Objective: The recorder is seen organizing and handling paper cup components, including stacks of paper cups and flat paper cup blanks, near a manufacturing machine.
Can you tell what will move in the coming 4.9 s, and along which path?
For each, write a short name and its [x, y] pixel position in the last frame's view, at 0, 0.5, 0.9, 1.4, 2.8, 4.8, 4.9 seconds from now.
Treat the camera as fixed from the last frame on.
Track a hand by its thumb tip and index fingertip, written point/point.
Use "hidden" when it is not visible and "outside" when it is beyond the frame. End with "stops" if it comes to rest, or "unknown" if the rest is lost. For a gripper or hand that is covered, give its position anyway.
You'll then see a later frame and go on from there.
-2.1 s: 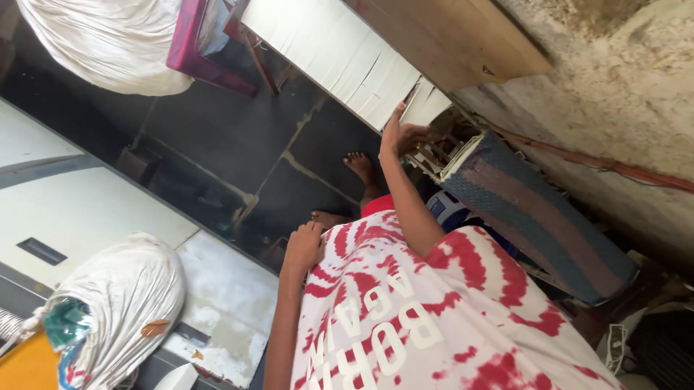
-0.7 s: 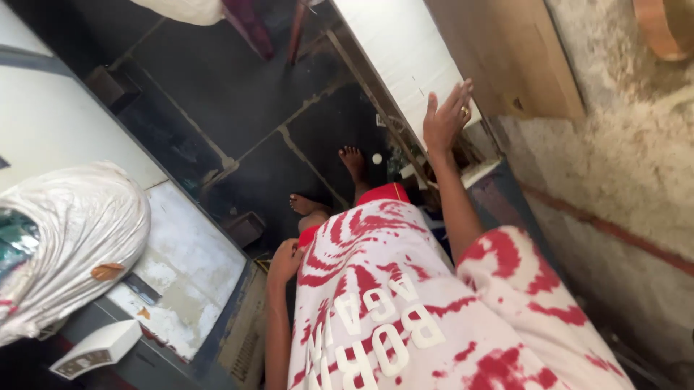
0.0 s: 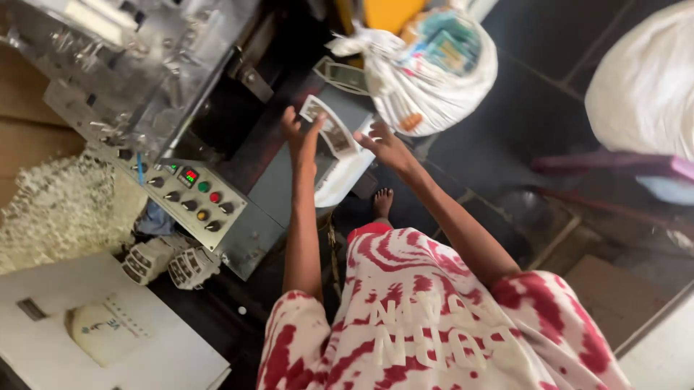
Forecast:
small stack of printed paper cup blanks: [330, 128] [332, 143] [315, 148] [316, 151] outside hidden hidden
left hand: [324, 121]/[292, 110] [313, 147]/[295, 109] [308, 162]/[279, 126] [293, 166]/[272, 138] [539, 302]/[542, 298] outside outside
right hand: [360, 140]/[372, 135] [327, 164]/[337, 131] [311, 154]/[294, 112] [328, 159]/[318, 115] outside unknown

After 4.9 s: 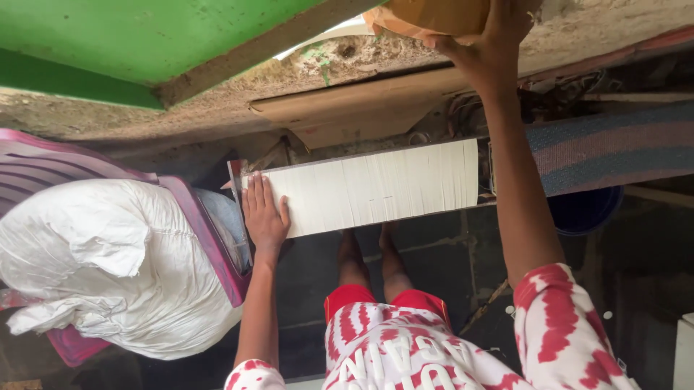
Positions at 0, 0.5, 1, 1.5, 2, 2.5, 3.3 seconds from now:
brown block: [432, 16] [514, 189] [467, 236] [460, 221] [459, 170] [442, 164] [449, 173]
left hand: [283, 197]/[262, 176] [353, 201]/[362, 185] [512, 189]/[491, 183] [486, 184]/[453, 172] [473, 145]/[462, 172] [477, 185]/[460, 180] [499, 185]/[475, 183]
right hand: [427, 48]/outside [529, 220]/[502, 179] [475, 254]/[485, 234] [462, 240]/[482, 224] [459, 201]/[470, 174] [443, 198]/[453, 168] [452, 196]/[462, 176]

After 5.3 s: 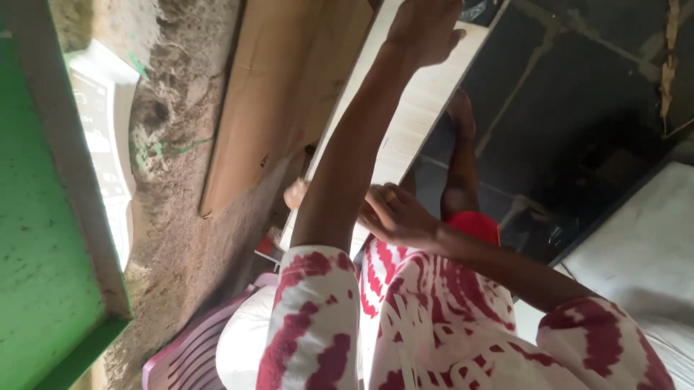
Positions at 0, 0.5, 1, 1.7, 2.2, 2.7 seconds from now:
brown block: [297, 195] [274, 256] hidden hidden [406, 44] hidden
right hand: [365, 204]/[357, 194] [359, 266]/[358, 256] [328, 291]/[306, 282] [400, 211]/[383, 199] [475, 12]/outside unknown

